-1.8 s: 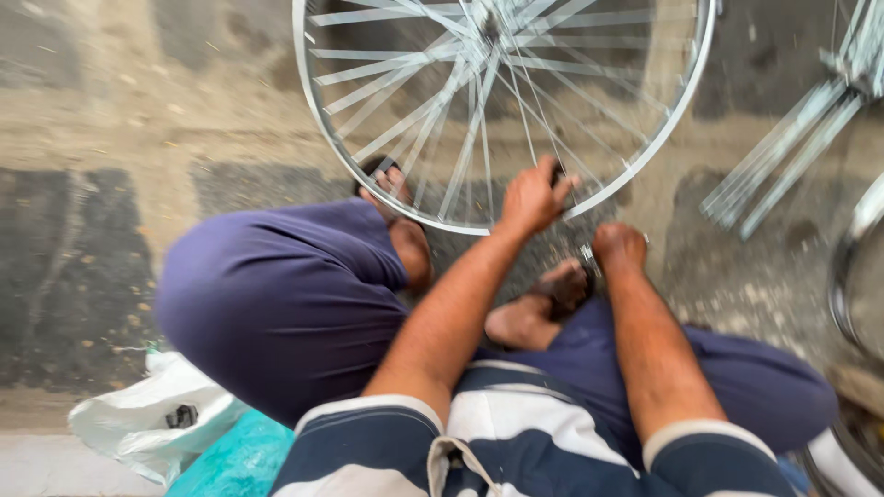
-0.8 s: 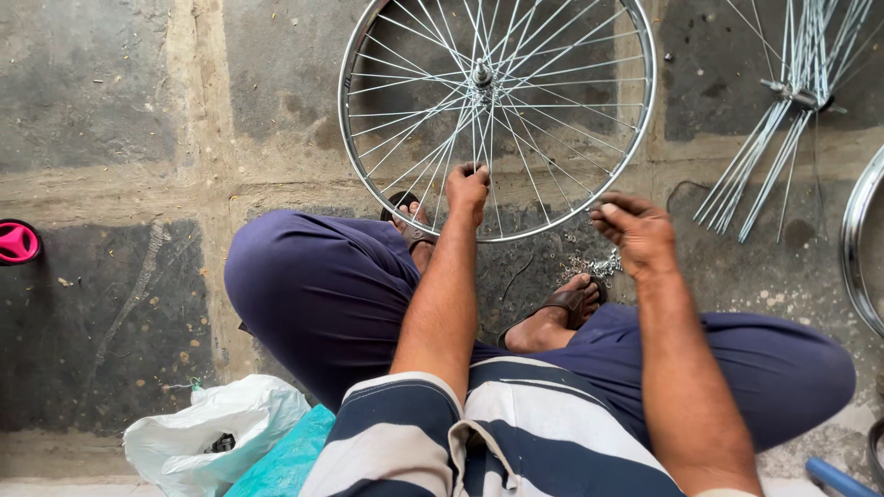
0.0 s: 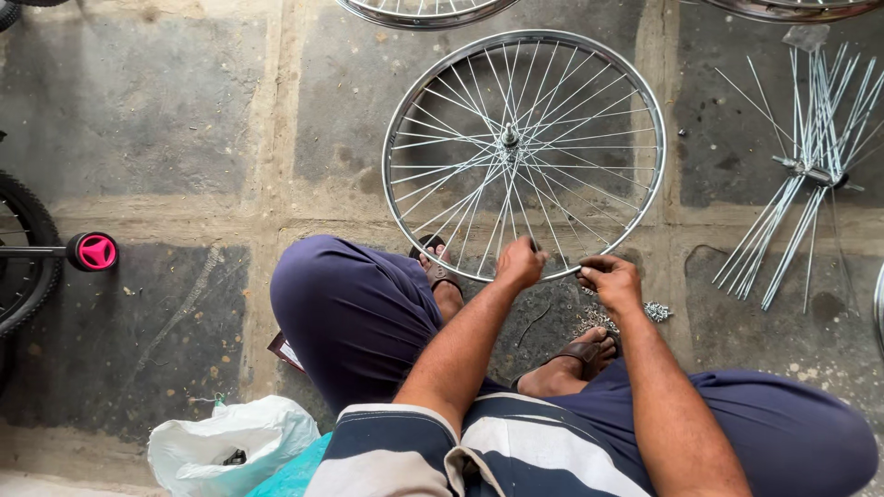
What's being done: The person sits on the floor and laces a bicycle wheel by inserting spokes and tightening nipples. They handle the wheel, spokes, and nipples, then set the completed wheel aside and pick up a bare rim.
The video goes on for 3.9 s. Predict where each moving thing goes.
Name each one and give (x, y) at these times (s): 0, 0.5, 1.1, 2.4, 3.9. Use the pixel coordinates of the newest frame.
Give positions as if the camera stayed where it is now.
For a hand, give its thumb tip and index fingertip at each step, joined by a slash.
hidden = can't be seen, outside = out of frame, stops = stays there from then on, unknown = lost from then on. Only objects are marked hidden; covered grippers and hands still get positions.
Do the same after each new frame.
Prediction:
spoked bicycle wheel: (514, 145) (505, 182) (501, 196) (497, 216) (521, 163)
left hand: (545, 255)/(534, 253) (568, 266)/(557, 263) (568, 261)/(558, 260) (578, 267)/(564, 249) (605, 275)/(605, 272)
right hand: (584, 268)/(582, 261) (580, 295)/(583, 289) (578, 283)/(591, 286) (607, 327)/(616, 329) (603, 277)/(607, 279)

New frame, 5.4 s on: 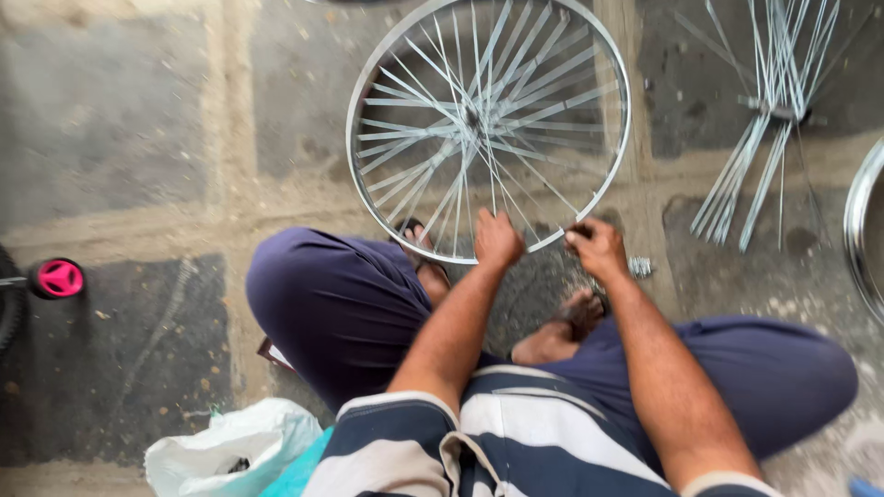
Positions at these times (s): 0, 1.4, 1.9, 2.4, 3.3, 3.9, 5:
spoked bicycle wheel: (479, 127) (471, 157) (463, 117) (467, 116) (490, 115) (494, 121) outside
left hand: (519, 233)/(503, 217) (544, 217)/(537, 215) (549, 222)/(538, 210) (545, 229)/(530, 216) (550, 233)/(539, 219) (556, 245)/(529, 235) unknown
right hand: (568, 232)/(566, 228) (555, 237)/(567, 235) (549, 235)/(552, 232) (542, 251)/(546, 239) (580, 278)/(591, 258) (581, 260)/(593, 242) (581, 251)/(594, 229)

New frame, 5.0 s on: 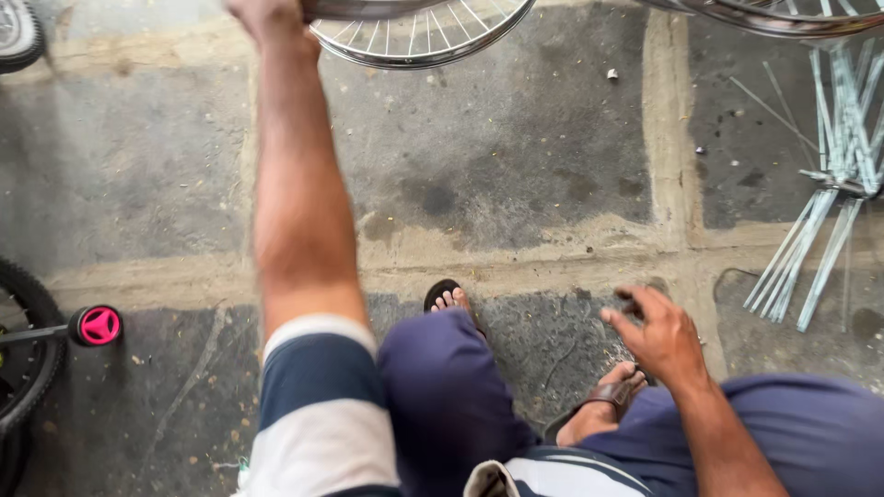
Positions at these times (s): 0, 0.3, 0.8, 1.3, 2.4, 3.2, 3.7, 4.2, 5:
spoked bicycle wheel: (356, 68) (305, 33) (382, 70) (412, 28) stops
bare chrome wheel rim: hidden hidden hidden hidden outside outside outside outside (690, 288)
right hand: (607, 315)/(621, 294) (594, 335)/(604, 311) (588, 342)/(593, 316) (588, 333)/(601, 299) (867, 344)/outside (837, 326)/(842, 348) outside outside (796, 245)/(761, 236)

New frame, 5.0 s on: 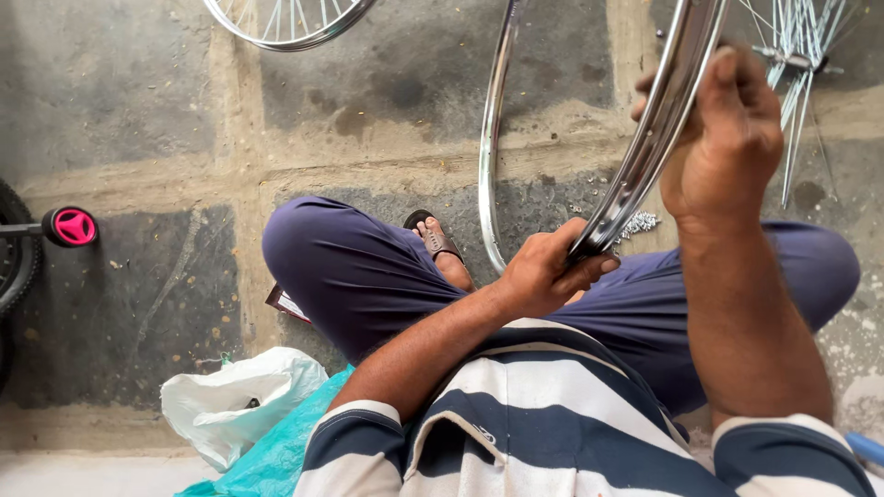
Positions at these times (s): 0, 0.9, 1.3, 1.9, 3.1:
bare chrome wheel rim: (594, 110) (573, 101) (588, 56) (463, 42) (558, 54)
left hand: (613, 269)/(596, 254) (587, 219)/(571, 215) (600, 126)/(597, 143) (503, 38)/(507, 41) (579, 182)/(571, 177)
right hand: (722, 66)/(689, 66) (683, 137)/(697, 131) (557, 226)/(557, 187) (504, 249)/(512, 236) outside

